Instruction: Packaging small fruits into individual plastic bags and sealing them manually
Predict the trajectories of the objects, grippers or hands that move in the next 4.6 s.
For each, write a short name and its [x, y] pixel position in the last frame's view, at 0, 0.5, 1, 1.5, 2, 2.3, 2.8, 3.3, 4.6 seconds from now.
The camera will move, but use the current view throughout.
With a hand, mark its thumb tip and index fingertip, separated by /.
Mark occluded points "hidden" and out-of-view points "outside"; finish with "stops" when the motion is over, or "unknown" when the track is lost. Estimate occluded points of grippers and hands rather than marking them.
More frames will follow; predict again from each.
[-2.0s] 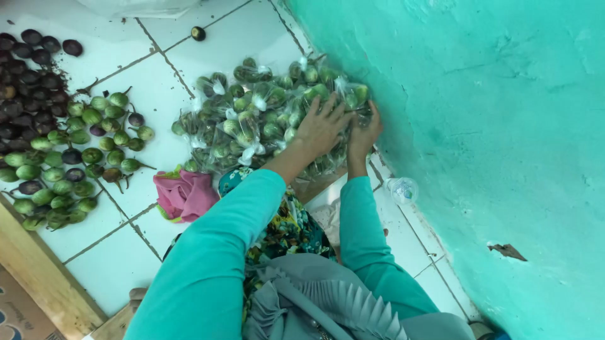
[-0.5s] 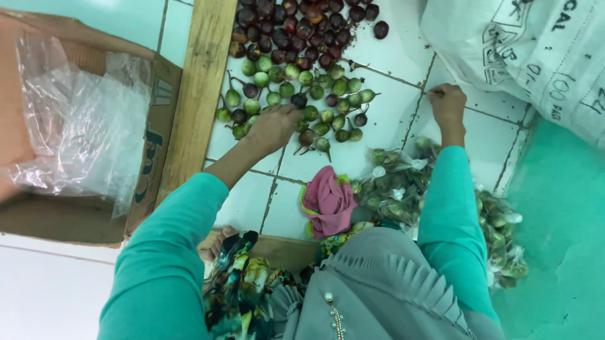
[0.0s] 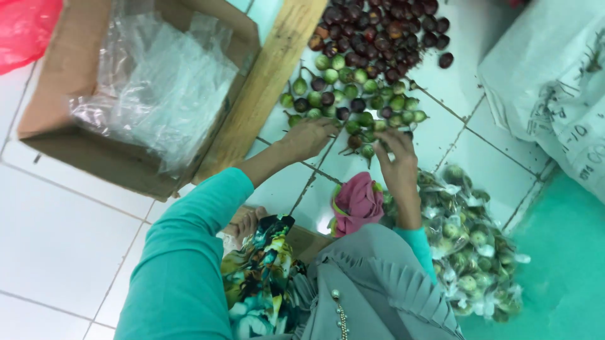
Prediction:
pink cloth with yellow-green edge: [357, 203] [357, 203] [348, 175] [383, 193] [395, 193] [399, 194] [426, 186] [435, 203] [413, 199]
small clear plastic bag: hidden [178, 73] [188, 69] [292, 181] [305, 183] stops
small round green eggplant: [353, 127] [353, 127] [353, 127] [353, 127] [353, 127] [362, 116] [365, 187] [376, 194] [360, 204]
small dark purple eggplant: [407, 112] [319, 86] stops
left hand: [330, 138]/[337, 132] [203, 69]/[182, 55] [174, 43]/[178, 35] [297, 158]/[299, 154] [360, 136]/[360, 130] [363, 122]/[367, 115] [385, 166]/[378, 159] [374, 185]/[377, 175] [363, 185]/[360, 180]
right hand: [376, 145]/[375, 134] [343, 179]/[341, 162] [357, 183]/[362, 165] [400, 193]/[407, 172] [410, 193]/[420, 173] [408, 192]/[418, 173] [378, 194]/[418, 170] [438, 199]/[429, 183] [389, 196]/[400, 182]

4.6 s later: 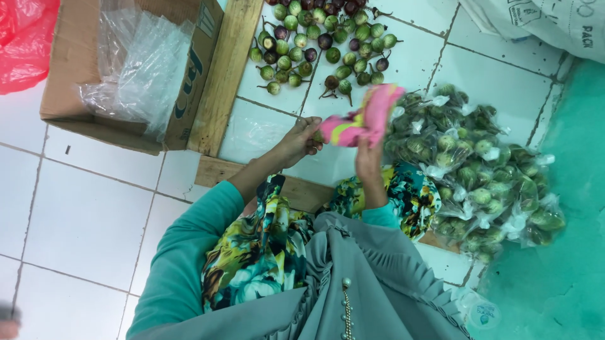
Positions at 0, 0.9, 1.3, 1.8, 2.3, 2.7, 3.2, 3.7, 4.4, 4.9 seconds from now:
pink cloth with yellow-green edge: [364, 118] [350, 112] [348, 159] [334, 160] [334, 160] [334, 160] [334, 160] [334, 160] [347, 164] [347, 156]
small clear plastic bag: [260, 134] [260, 134] [260, 134] [260, 134] [270, 132] [274, 136] [295, 140] [313, 137] [256, 106] [267, 129]
small round green eggplant: [319, 138] [333, 135] [319, 131] [342, 129] [342, 130] [328, 134] [332, 145] hidden hidden [255, 122]
left hand: [319, 120]/[321, 121] [335, 119]/[336, 98] [319, 114]/[317, 109] [328, 142]/[316, 133] [313, 142]/[310, 141] [320, 139]/[317, 136] [320, 143]/[322, 140] [296, 135]/[290, 133] [249, 71]/[239, 66] [328, 61]/[330, 44]
right hand: [360, 135]/[370, 121] [354, 129]/[363, 104] [345, 158]/[355, 144] [340, 130]/[345, 117] [341, 130]/[346, 119] [327, 135]/[332, 125] [338, 138]/[335, 128] [331, 128]/[331, 113] [346, 163]/[336, 153] [348, 149]/[338, 141]

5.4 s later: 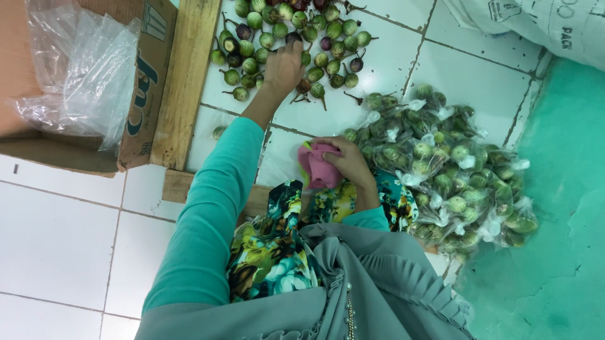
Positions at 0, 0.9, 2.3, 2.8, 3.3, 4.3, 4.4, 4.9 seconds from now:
pink cloth with yellow-green edge: [320, 164] [327, 142] [307, 153] [307, 167] [297, 163] stops
small clear plastic bag: [227, 138] [227, 138] [227, 138] [227, 138] [237, 148] [230, 142] [229, 141] [218, 144]
small round green eggplant: [303, 59] hidden [300, 153] [287, 149] [311, 146] [274, 156] [273, 153] [257, 173]
left hand: [305, 67]/[297, 50] [316, 132]/[313, 132] [299, 138]/[301, 141] [284, 136]/[288, 138] [303, 187]/[290, 162] [266, 164]/[269, 148] [266, 160]/[268, 147] [260, 146]/[259, 146]
right hand: [324, 155]/[314, 141] [330, 142]/[349, 113] [306, 148]/[324, 132] [317, 150]/[324, 133] [325, 145]/[324, 146] [283, 161]/[283, 162] [281, 161]/[283, 160] [263, 179]/[265, 179]

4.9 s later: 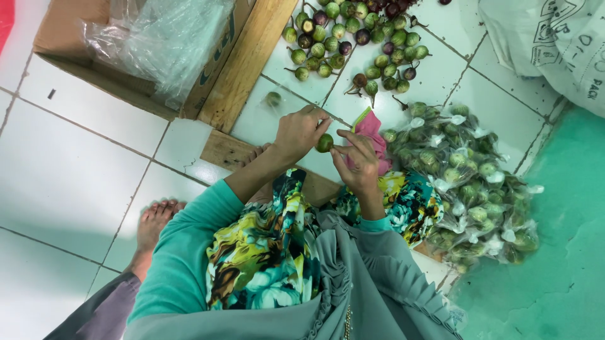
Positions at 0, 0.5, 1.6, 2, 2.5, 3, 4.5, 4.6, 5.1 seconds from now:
pink cloth with yellow-green edge: [370, 137] [370, 137] [366, 143] [366, 137] [395, 110] [399, 132] [373, 138] [378, 137] [387, 140]
small clear plastic bag: [286, 110] [320, 123] [277, 54] stops
small round green eggplant: [272, 98] [285, 113] [279, 96] stops
small round green eggplant: [324, 143] hidden hidden hidden [271, 85] stops
small dark purple eggplant: [308, 26] [308, 26] [308, 26] [322, 76] [339, 133] [359, 140] [341, 138] [344, 137] [356, 136]
left hand: [327, 120]/[325, 120] [335, 123]/[334, 121] [298, 42]/[301, 32] [302, 35]/[307, 23] [355, 119]/[352, 123] [361, 136]/[360, 134] [349, 142]/[353, 99] [354, 146]/[354, 99] [357, 144]/[369, 108]
right hand: [332, 148]/[334, 148] [338, 129]/[341, 131] [346, 160]/[351, 132] [353, 152]/[349, 128] [358, 140]/[391, 110] [406, 130]/[403, 124] [350, 135]/[363, 124] [360, 128]/[369, 123] [367, 129]/[375, 122]

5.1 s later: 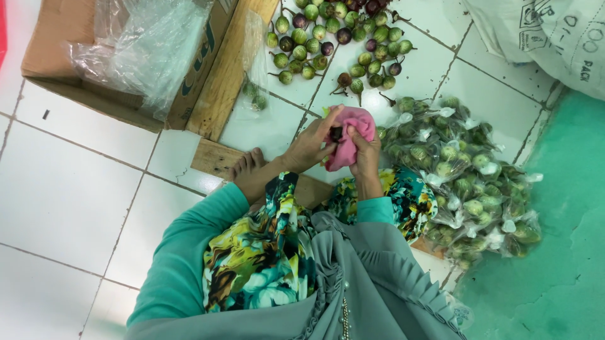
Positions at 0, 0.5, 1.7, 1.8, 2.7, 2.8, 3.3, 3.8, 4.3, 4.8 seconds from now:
small clear plastic bag: [253, 64] [253, 64] [255, 82] [254, 88] [315, 131] [318, 131] [319, 119] [336, 125] [340, 146] [350, 164]
small dark purple eggplant: [336, 133] hidden [333, 136] [333, 134] [329, 117] [320, 122] hidden hidden hidden hidden
left hand: [339, 141]/[345, 105] [330, 132]/[318, 118] [256, 37]/[250, 39] [249, 40]/[253, 50] [316, 130]/[318, 128] [312, 127]/[315, 126] [308, 130]/[321, 90] [327, 164]/[328, 149] [323, 184]/[332, 172] [313, 199]/[323, 190]
right hand: [349, 126]/[358, 119] [332, 130]/[344, 119] [330, 141]/[334, 124] [329, 141]/[337, 123] [337, 112]/[335, 109] [333, 115]/[328, 115] [322, 122]/[318, 124] [340, 116]/[339, 113] [358, 115]/[362, 111] [390, 140]/[396, 113]

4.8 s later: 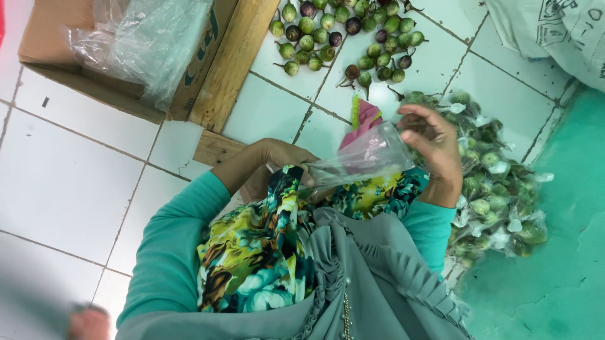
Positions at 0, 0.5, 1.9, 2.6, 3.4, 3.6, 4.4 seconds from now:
small clear plastic bag: [357, 159] [352, 160] [346, 161] [345, 156] [344, 156] [345, 159] [350, 153]
left hand: [318, 193]/[328, 185] [318, 174]/[322, 176] [313, 190]/[301, 186] [311, 173]/[323, 165] [309, 179]/[320, 169] [310, 176]/[320, 164] [334, 183]/[319, 187]
right hand: [399, 135]/[407, 106] [381, 136]/[381, 130] [374, 143]/[366, 135] [388, 154]/[394, 143] [371, 159]/[383, 134] [410, 142]/[423, 128] [356, 145]/[361, 143]

